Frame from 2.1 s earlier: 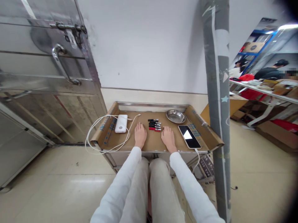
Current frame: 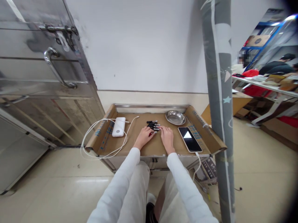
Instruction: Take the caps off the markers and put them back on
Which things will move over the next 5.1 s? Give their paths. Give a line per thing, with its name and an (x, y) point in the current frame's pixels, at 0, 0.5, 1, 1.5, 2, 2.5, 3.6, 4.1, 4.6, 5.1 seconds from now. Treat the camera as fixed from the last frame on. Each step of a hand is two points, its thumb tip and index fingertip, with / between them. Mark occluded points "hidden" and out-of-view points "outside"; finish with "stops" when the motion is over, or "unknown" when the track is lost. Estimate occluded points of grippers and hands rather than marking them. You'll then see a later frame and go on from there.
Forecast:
red marker: (154, 131) (146, 129) (140, 126) stops
black marker: (154, 128) (154, 128) (153, 128) (153, 129) (154, 130) (154, 128) (141, 128) stops
left hand: (154, 133)/(154, 133) (151, 130)/(151, 128) (145, 127)/(146, 127) (151, 131)/(152, 130) (151, 131)/(153, 131) (152, 131)/(156, 128) (141, 128)/(142, 128) (152, 127)/(153, 128) (155, 131)/(156, 131) (158, 134)/(157, 132)
right hand: (161, 128)/(159, 128) (156, 132)/(153, 125) (158, 132)/(156, 130) (157, 132)/(156, 131) (157, 131)/(156, 131) (156, 131)/(155, 131) (159, 129)/(156, 127) (158, 128)/(157, 128) (158, 131)/(155, 130) (166, 129)/(163, 129)

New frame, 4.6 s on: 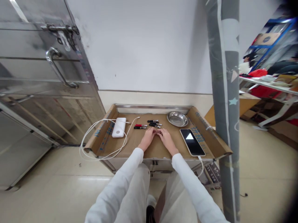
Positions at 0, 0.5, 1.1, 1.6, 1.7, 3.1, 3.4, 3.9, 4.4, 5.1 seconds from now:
black marker: (156, 131) (154, 133) (152, 132) (142, 130) (141, 129) stops
left hand: (155, 132)/(157, 132) (158, 135)/(158, 134) (153, 133)/(155, 131) (144, 131)/(145, 129) (144, 131)/(145, 128) (153, 130)/(154, 130) (153, 130)/(154, 130) (153, 130)/(155, 130) (154, 130)/(155, 130) (157, 129)/(160, 124)
right hand: (159, 133)/(156, 132) (167, 131)/(164, 131) (156, 135)/(155, 127) (155, 127)/(153, 124) (156, 128)/(153, 126) (162, 130)/(159, 127) (162, 129)/(160, 129) (163, 130)/(159, 126) (160, 130)/(156, 130) (164, 133)/(162, 132)

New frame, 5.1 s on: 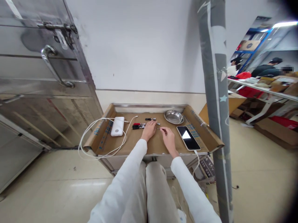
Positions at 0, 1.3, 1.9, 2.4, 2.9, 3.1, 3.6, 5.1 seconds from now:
black marker: (155, 123) (142, 129) (137, 129) stops
black marker: (150, 119) (150, 119) (151, 119) (150, 119) (150, 119) (150, 119) (150, 119) (143, 128)
left hand: (156, 126)/(158, 122) (145, 131)/(146, 129) (143, 130)/(146, 128) (149, 128)/(152, 126) (150, 125)/(151, 125) (150, 125)/(151, 125) (152, 125)/(152, 125) (147, 129)/(147, 127)
right hand: (162, 130)/(160, 129) (155, 131)/(152, 125) (154, 123)/(153, 123) (156, 121)/(156, 121) (156, 125)/(156, 126) (157, 125)/(156, 126) (156, 124)/(155, 126) (154, 134)/(157, 122)

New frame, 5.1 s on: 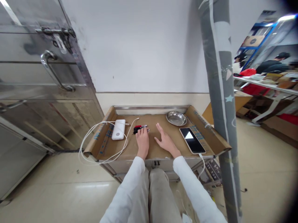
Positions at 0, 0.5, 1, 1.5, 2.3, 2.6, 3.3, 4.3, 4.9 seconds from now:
black marker: (139, 132) (139, 132) (139, 132) (142, 131) (157, 129) (154, 125) (154, 129) (154, 128) (154, 126)
black marker: (144, 131) (139, 135) (138, 133) (138, 133) (138, 133) (138, 133) (138, 133) (141, 132) (157, 129)
left hand: (148, 132)/(148, 130) (151, 134)/(151, 134) (153, 135)/(154, 136) (143, 135)/(144, 131) (158, 129)/(158, 125) (152, 122)/(152, 119) (147, 132)/(150, 130) (140, 136)/(139, 133) (158, 127)/(158, 123)
right hand: (156, 137)/(158, 124) (159, 139)/(158, 132) (159, 138)/(158, 132) (158, 142)/(157, 134) (160, 129)/(157, 129) (160, 128)/(158, 127) (156, 135)/(151, 134) (160, 132)/(156, 131) (161, 131)/(158, 130)

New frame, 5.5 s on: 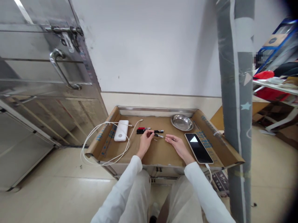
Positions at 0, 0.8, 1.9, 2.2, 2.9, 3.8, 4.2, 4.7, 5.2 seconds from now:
black marker: (141, 133) (141, 133) (141, 133) (141, 133) (154, 140) (159, 135) (159, 136) stops
left hand: (154, 133)/(154, 132) (156, 138)/(158, 137) (155, 134)/(155, 132) (154, 133)/(154, 132) (154, 139)/(155, 139) (155, 135)/(159, 133) (162, 142)/(164, 140) (160, 139)/(161, 138) (158, 138)/(159, 137)
right hand: (167, 139)/(166, 135) (163, 139)/(161, 137) (165, 136)/(161, 134) (164, 138)/(160, 134) (161, 135)/(157, 133) (167, 135)/(164, 134) (164, 132)/(159, 131) (162, 135)/(160, 130) (163, 140)/(160, 134)

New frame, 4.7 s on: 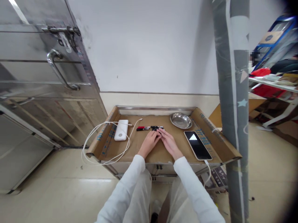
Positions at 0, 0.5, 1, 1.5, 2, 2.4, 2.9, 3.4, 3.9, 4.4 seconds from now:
black marker: (142, 129) (142, 129) (142, 129) (143, 130) (144, 133) (153, 133) (156, 134) stops
left hand: (160, 137)/(161, 136) (157, 137)/(159, 135) (156, 136)/(156, 136) (148, 132)/(148, 131) (144, 133)/(144, 131) (153, 134)/(152, 131) (156, 135)/(154, 129) (151, 133)/(150, 129) (152, 134)/(152, 130) (149, 131)/(148, 129)
right hand: (161, 133)/(159, 129) (162, 139)/(159, 133) (164, 136)/(160, 136) (163, 136)/(159, 134) (163, 134)/(161, 132) (163, 135)/(161, 130) (160, 137)/(156, 133) (160, 136)/(158, 133) (160, 136)/(158, 134) (162, 135)/(160, 133)

